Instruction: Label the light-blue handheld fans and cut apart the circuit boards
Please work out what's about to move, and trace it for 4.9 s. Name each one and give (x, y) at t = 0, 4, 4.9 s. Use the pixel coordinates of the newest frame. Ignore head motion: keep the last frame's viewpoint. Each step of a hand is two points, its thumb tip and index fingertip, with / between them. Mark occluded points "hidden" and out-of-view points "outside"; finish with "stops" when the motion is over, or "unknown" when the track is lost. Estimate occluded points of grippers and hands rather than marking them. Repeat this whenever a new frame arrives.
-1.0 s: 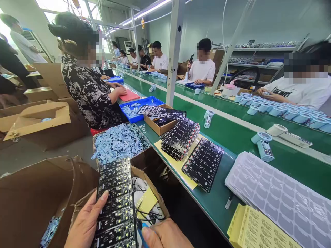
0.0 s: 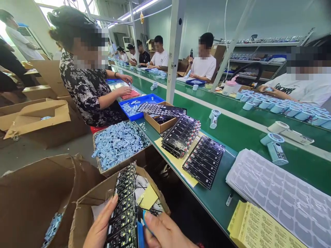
light-blue handheld fan: hidden (324, 212) outside
left hand: (119, 197)/(117, 194) outside/(328, 210) outside

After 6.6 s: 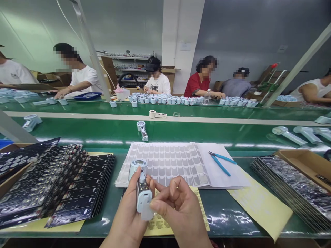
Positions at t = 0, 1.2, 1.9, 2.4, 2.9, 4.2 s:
light-blue handheld fan: (142, 185) (146, 188) (146, 199) (146, 196) hidden (151, 122)
left hand: (144, 172)/(146, 175) (143, 178)/(149, 175) (154, 192)/(156, 187) (157, 189)/(156, 186) unknown
right hand: (151, 201)/(173, 197) (140, 205)/(167, 168) (176, 207)/(174, 211) (170, 213)/(170, 215) (158, 198)/(160, 202) (196, 149)/(192, 140)

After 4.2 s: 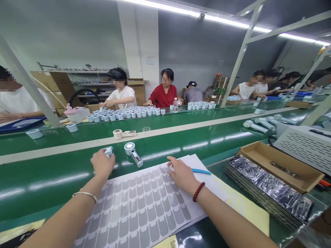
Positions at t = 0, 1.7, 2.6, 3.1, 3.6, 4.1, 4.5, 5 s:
light-blue handheld fan: (109, 152) (78, 201) stops
light-blue handheld fan: (133, 154) outside outside outside outside outside outside outside
gray film sticker: hidden (165, 179) outside outside outside hidden hidden hidden
left hand: (118, 150)/(115, 150) outside outside outside outside outside outside outside/(101, 247)
right hand: (171, 171)/(165, 160) (160, 181)/(166, 163) outside/(120, 231) outside/(117, 230) outside/(110, 237) outside outside outside

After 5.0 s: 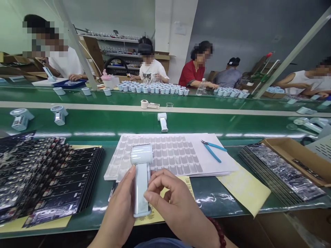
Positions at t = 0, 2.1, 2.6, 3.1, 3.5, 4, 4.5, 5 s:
light-blue handheld fan: (142, 178) (142, 119) stops
light-blue handheld fan: (59, 114) (59, 114) (84, 103) (112, 91) (141, 154) (128, 184) stops
gray film sticker: hidden hidden hidden hidden (180, 169) (125, 215) (122, 211) (127, 204)
left hand: (136, 164)/(142, 163) (96, 109)/(87, 109) unknown
right hand: (146, 197)/(147, 200) (191, 148)/(190, 137) unknown

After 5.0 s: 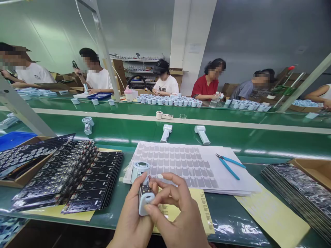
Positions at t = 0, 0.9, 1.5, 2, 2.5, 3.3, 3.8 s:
light-blue handheld fan: (143, 187) (138, 198) (142, 195) (152, 183) (155, 178) (152, 132) (149, 134)
left hand: (146, 177)/(148, 177) (151, 195)/(150, 186) (159, 192)/(154, 183) (151, 170)/(155, 170) (154, 166)/(160, 165) (152, 123)/(150, 125) (115, 122)/(109, 123)
right hand: (150, 206)/(160, 178) (169, 188)/(167, 194) (168, 188)/(167, 195) (162, 196)/(164, 200) (164, 191)/(164, 195) (208, 164)/(206, 157) unknown

